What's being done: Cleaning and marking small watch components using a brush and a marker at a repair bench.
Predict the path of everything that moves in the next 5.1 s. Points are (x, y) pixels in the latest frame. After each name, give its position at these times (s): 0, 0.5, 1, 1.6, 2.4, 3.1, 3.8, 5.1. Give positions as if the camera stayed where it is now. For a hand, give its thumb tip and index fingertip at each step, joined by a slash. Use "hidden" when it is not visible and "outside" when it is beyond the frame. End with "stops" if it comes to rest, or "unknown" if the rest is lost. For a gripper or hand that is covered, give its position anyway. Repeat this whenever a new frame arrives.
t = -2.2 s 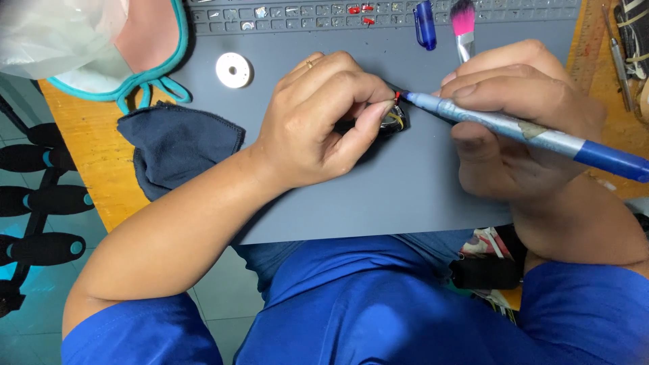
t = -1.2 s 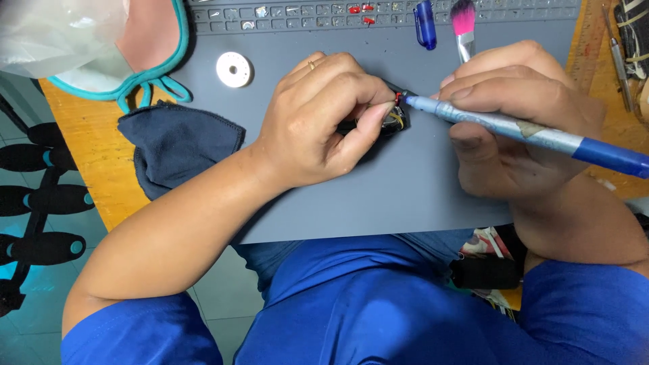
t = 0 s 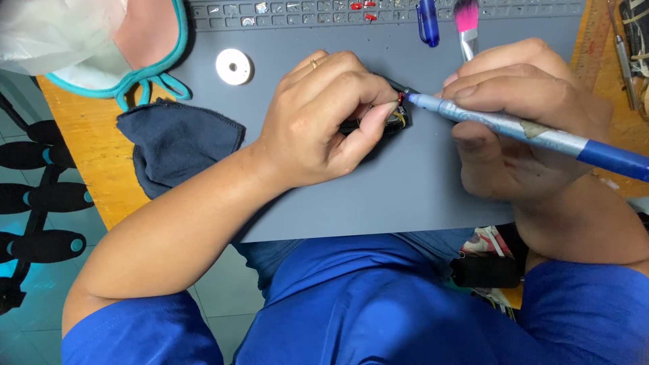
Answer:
blue and silver marker: (529, 132) (533, 130) (533, 138) (528, 143) (525, 143) (522, 145) stops
right hand: (460, 126)/(464, 96) (460, 126)/(467, 98) (467, 134)/(466, 106) (461, 136)/(459, 111) (455, 137)/(458, 110) (456, 136)/(454, 111) (456, 134)/(455, 113) (451, 135)/(452, 112)

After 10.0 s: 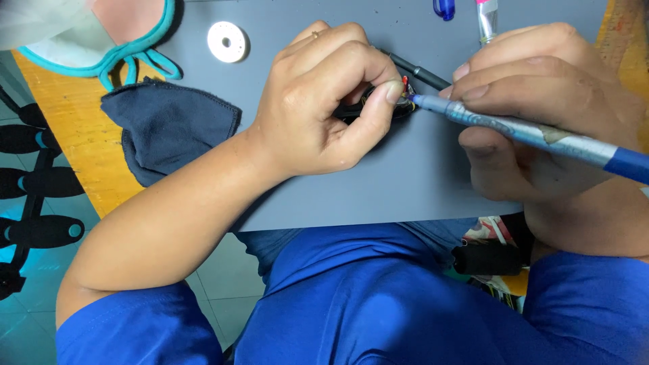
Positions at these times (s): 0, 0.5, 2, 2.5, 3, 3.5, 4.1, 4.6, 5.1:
blue and silver marker: (542, 137) (540, 136) (541, 136) (538, 138) (535, 140) (532, 139) (544, 136) (466, 48) (463, 18)
small red watch component: (405, 82) (401, 82) (403, 87) (401, 86) (400, 85) (400, 85) (401, 84) (377, 41) (359, 98)
left hand: (388, 76)/(383, 95) (390, 77)/(380, 94) (388, 78)/(378, 95) (388, 80)/(378, 96) (387, 78)/(378, 95) (389, 79)/(375, 93) (388, 77)/(376, 95) (365, 39)/(368, 49) (348, 97)/(362, 105)
right hand: (467, 129)/(460, 102) (465, 130)/(467, 97) (474, 129)/(478, 95) (468, 136)/(465, 102) (463, 135)/(456, 104) (462, 135)/(451, 102) (477, 134)/(478, 95) (465, 57)/(441, 10) (480, 74)/(443, 7)

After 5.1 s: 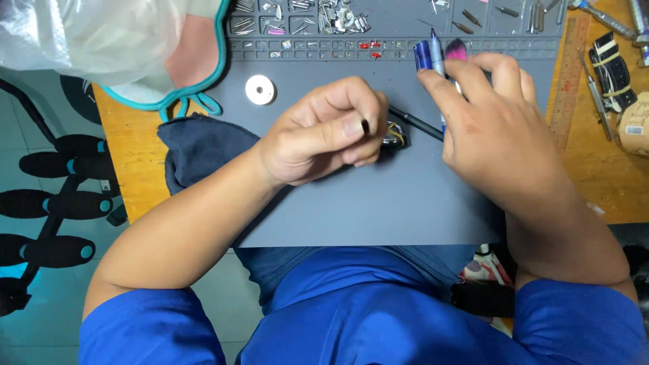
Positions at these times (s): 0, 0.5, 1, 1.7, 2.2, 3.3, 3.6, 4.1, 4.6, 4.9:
blue and silver marker: (440, 81) (431, 86) (441, 52) stops
small red watch component: (365, 126) (375, 163) (387, 195) (359, 54) (366, 58) (350, 43) (375, 68) (377, 73) hidden hidden
pink-bristled brush with black handle: (456, 52) (456, 52) (456, 52) (460, 88) (362, 88) (409, 74) (473, 56) (452, 91) (419, 117) (419, 112)
left hand: (358, 124)/(367, 131) (366, 158)/(376, 161) (378, 189)/(384, 191) (348, 55)/(350, 61) (358, 59)/(356, 70) (342, 47)/(341, 56) (370, 72)/(365, 81) (373, 79)/(373, 85) (363, 68)/(367, 77) (365, 71)/(363, 79)
right hand: (457, 121)/(426, 73) (455, 120)/(422, 81) (516, 49)/(511, 19) (464, 98)/(472, 64) (464, 60)/(455, 44) (420, 81)/(418, 53) (445, 65)/(475, 41) (427, 86)/(464, 76) (397, 109)/(425, 103) (398, 105)/(419, 94)

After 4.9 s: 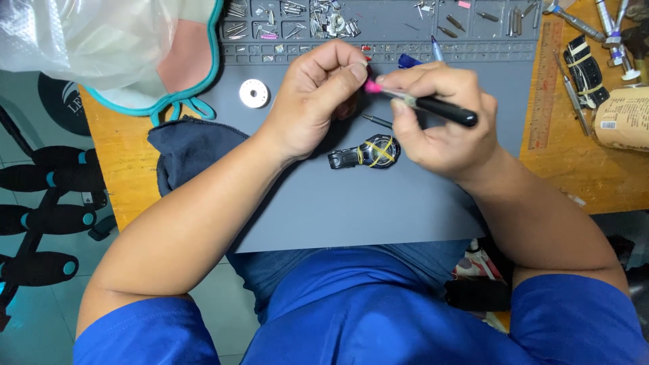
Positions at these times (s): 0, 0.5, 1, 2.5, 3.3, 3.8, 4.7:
pink-bristled brush with black handle: (418, 102) (449, 90) (450, 100) (445, 110) (446, 109) (435, 114) (441, 113)
left hand: (361, 68)/(359, 76) (376, 80)/(373, 90) (377, 81)/(373, 92) (378, 82)/(373, 94) (378, 85)/(373, 97) (374, 84)/(370, 98) (370, 90)/(353, 104)
right hand: (394, 99)/(415, 87) (417, 92)/(448, 75) (404, 83)/(451, 77) (390, 86)/(403, 90) (394, 81)/(407, 88) (387, 92)/(393, 95) (391, 87)/(400, 92)

